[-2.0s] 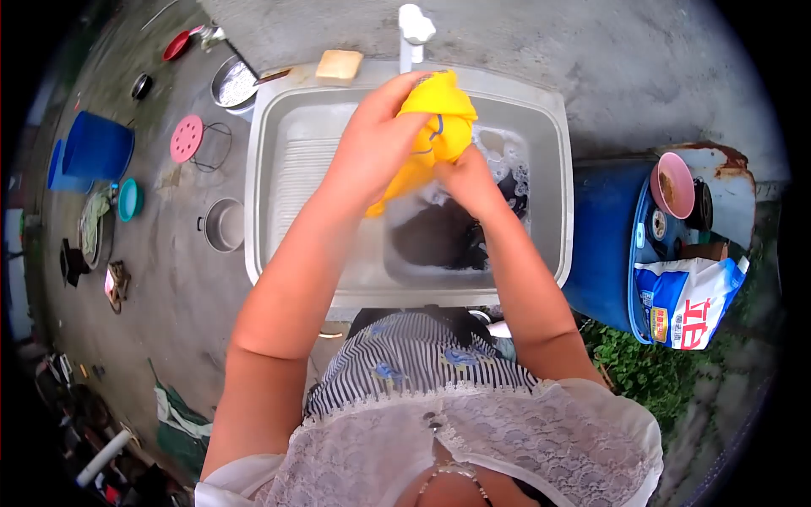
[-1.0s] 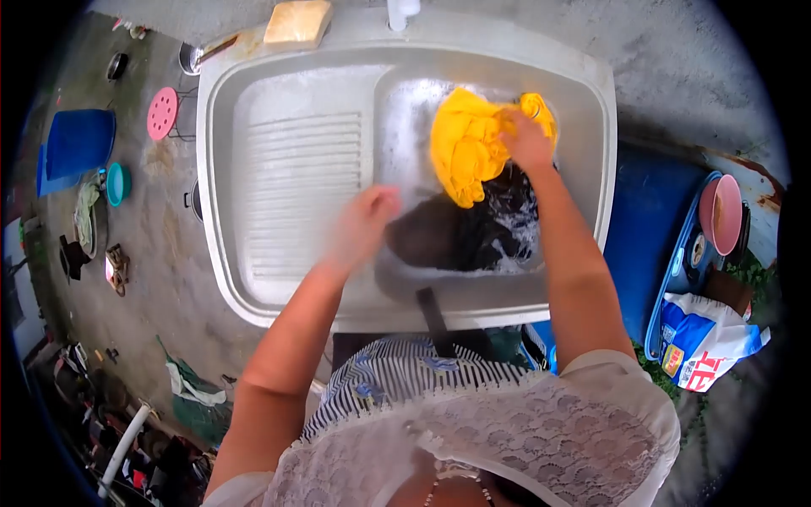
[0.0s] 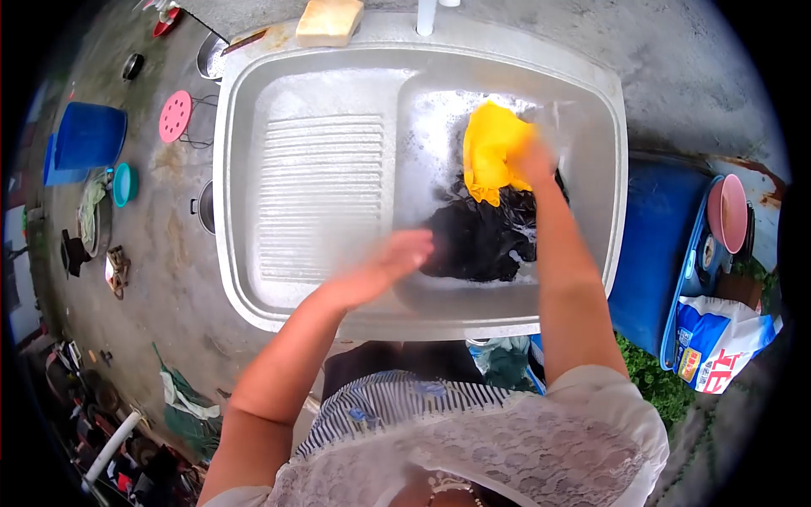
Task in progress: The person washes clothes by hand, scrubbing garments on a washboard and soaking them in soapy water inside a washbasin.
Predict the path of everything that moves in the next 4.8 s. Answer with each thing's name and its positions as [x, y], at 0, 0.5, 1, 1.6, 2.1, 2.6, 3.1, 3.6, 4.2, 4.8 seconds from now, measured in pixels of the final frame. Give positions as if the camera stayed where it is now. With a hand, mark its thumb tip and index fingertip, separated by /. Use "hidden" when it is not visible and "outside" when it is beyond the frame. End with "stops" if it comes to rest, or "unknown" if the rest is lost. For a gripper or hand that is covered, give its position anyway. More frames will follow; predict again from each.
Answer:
yellow cloth: [494, 150] [353, 188] [355, 192] [349, 185] [345, 205] [338, 214] [332, 210] [319, 171] [323, 191] [341, 221]
left hand: [422, 261]/[434, 247] [333, 142]/[362, 153] [328, 207]/[318, 198] [341, 206]/[333, 202] [344, 224]/[337, 210] [333, 221]/[329, 217] [332, 208]/[329, 206] [311, 163]/[307, 159] [309, 186]/[304, 177] [338, 205]/[333, 206]
right hand: [515, 160]/[524, 140] [362, 180]/[363, 163] [335, 207]/[334, 200] [338, 204]/[340, 205] [335, 219]/[340, 217] [339, 225]/[342, 224] [333, 209]/[336, 201] [323, 159]/[331, 156] [337, 181]/[335, 179] [328, 185]/[334, 191]

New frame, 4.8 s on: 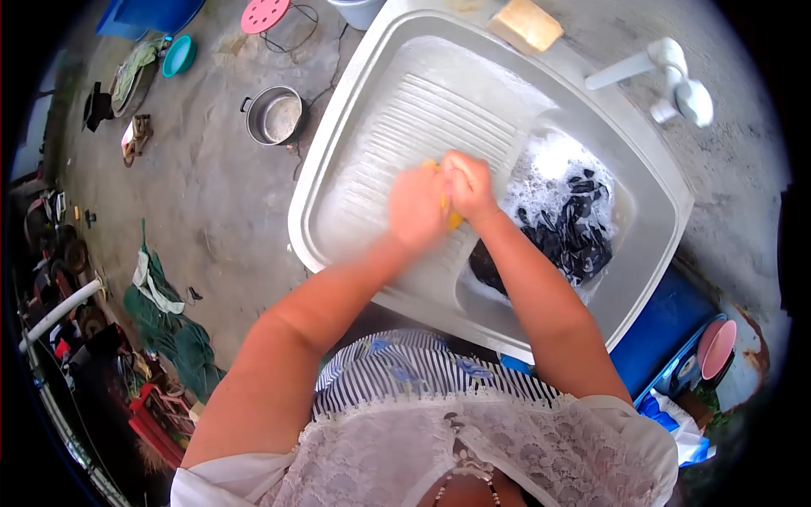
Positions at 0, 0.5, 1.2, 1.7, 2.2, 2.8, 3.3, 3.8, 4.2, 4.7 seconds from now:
yellow cloth: [447, 205] [459, 209] [539, 177] [540, 186] [487, 196] [513, 203] [439, 163] [453, 140] [445, 171] [432, 164]
left hand: [451, 190]/[445, 188] [419, 235]/[422, 214] [534, 221]/[539, 190] [516, 212]/[503, 195] [538, 217]/[544, 206] [548, 227]/[548, 210] [434, 186]/[428, 171] [449, 148]/[441, 126] [455, 132]/[453, 113] [447, 195]/[449, 183]
right hand: [452, 168]/[453, 176] [518, 255]/[519, 240] [538, 186]/[548, 162] [531, 186]/[545, 162] [528, 202]/[539, 194] [552, 205]/[535, 187] [444, 202]/[448, 179] [457, 152]/[470, 132] [465, 124]/[468, 115] [464, 162]/[458, 167]

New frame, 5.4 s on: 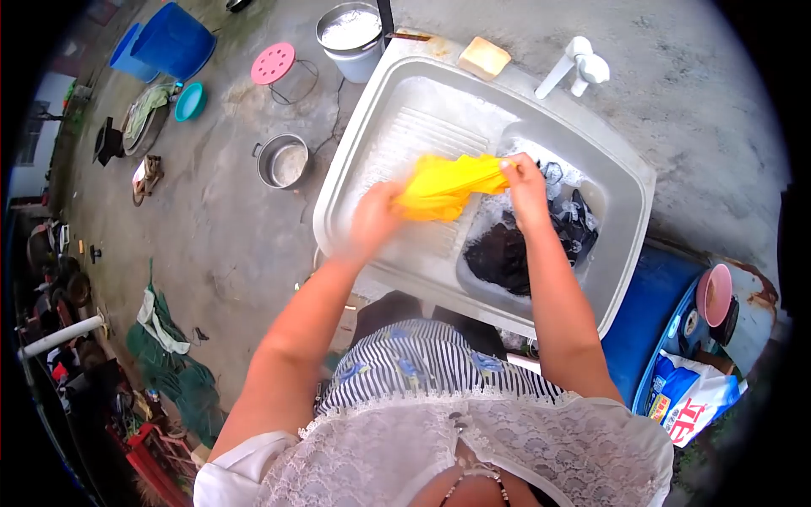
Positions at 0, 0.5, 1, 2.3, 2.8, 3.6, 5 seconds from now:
yellow cloth: [446, 184] [495, 135] [471, 134] [647, 176] stops
black garment: [520, 247] [520, 247] [520, 247] [538, 245] [537, 243] [523, 224] [594, 223]
left hand: [397, 206]/[400, 190] [440, 216]/[431, 146] [476, 121]/[517, 121] [504, 234]/[504, 227] [488, 264]/[492, 252] [496, 182]/[496, 182] [544, 201]/[543, 207]
right hand: [501, 162]/[501, 164] [558, 77]/[547, 82] [537, 230]/[579, 179] [550, 225]/[567, 209] [547, 246]/[561, 227] [488, 267]/[492, 237] [647, 218]/[650, 207]

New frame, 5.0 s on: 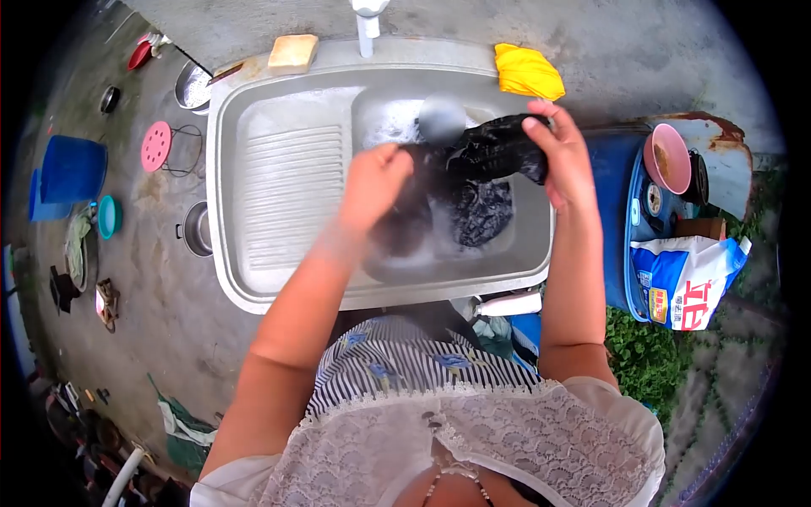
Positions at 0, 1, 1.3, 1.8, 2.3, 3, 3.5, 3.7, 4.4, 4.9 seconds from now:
black garment: [463, 158] [419, 122] [395, 139] [396, 154] [278, 150] [437, 180] [379, 149] [284, 141] [295, 196] [289, 197]
left hand: [400, 163]/[405, 169] [383, 96]/[398, 91] [377, 80]/[386, 49] [268, 131]/[284, 126] [108, 146]/[138, 91] [377, 198]/[374, 182] [397, 204]/[344, 142] [304, 143]/[296, 130] [300, 226]/[296, 226] [267, 176]/[265, 175]
right hand: [527, 121]/[528, 105] [482, 83]/[508, 53] [435, 171]/[437, 156] [503, 156]/[498, 129] [395, 190]/[394, 166] [487, 206]/[480, 189] [403, 149]/[379, 110] [274, 161]/[240, 107] [316, 231]/[311, 220] [293, 186]/[287, 170]

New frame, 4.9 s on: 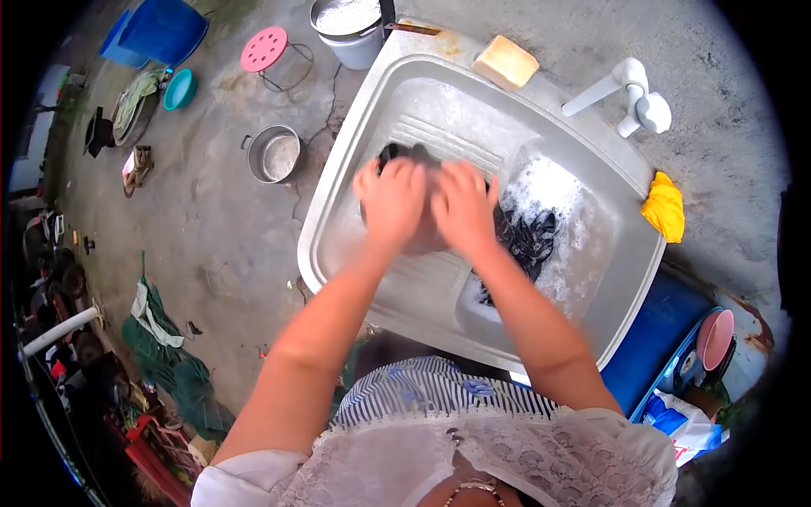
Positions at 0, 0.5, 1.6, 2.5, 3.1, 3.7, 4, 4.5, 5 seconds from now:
black garment: [424, 203] [427, 190] [424, 213] [426, 212] [430, 202] [426, 207] [427, 249] [426, 253] [423, 227]
left hand: [418, 172]/[412, 165] [419, 130]/[414, 125] [423, 156]/[415, 160] [419, 160]/[414, 159] [419, 142]/[413, 143] [417, 141]/[409, 143] [424, 225]/[418, 226] [421, 244]/[413, 244] [421, 189]/[418, 185]
right hand: [436, 196]/[437, 175] [428, 140]/[433, 128] [435, 163]/[434, 160] [439, 174]/[440, 159] [440, 153]/[442, 147] [438, 153]/[441, 148] [429, 229]/[434, 228] [440, 243]/[435, 233] [437, 194]/[439, 189]

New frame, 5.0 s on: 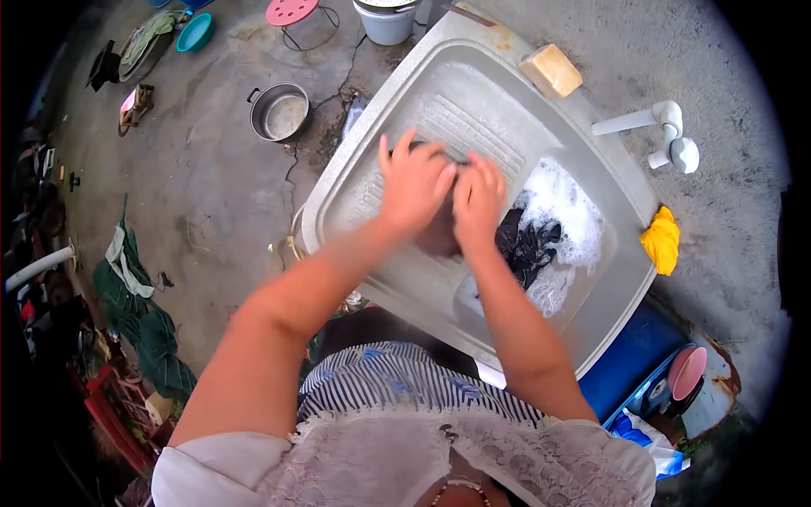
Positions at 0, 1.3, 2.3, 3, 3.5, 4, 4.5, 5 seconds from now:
black garment: [441, 209] [452, 193] [456, 204] [536, 248] [555, 273] [542, 256] [555, 260] [570, 259]
left hand: [448, 170]/[445, 166] [452, 189]/[447, 187] [437, 167]/[433, 164] [458, 174]/[471, 175] [554, 242]/[558, 207] [556, 238]/[558, 215] [548, 241]/[562, 214] [579, 164]/[569, 172]
right hand: [462, 179]/[463, 175] [457, 201]/[466, 182] [490, 191]/[486, 174] [624, 311]/[621, 312] [544, 279]/[556, 265] [567, 238]/[576, 236] [587, 259]/[601, 247] [607, 291]/[601, 280]

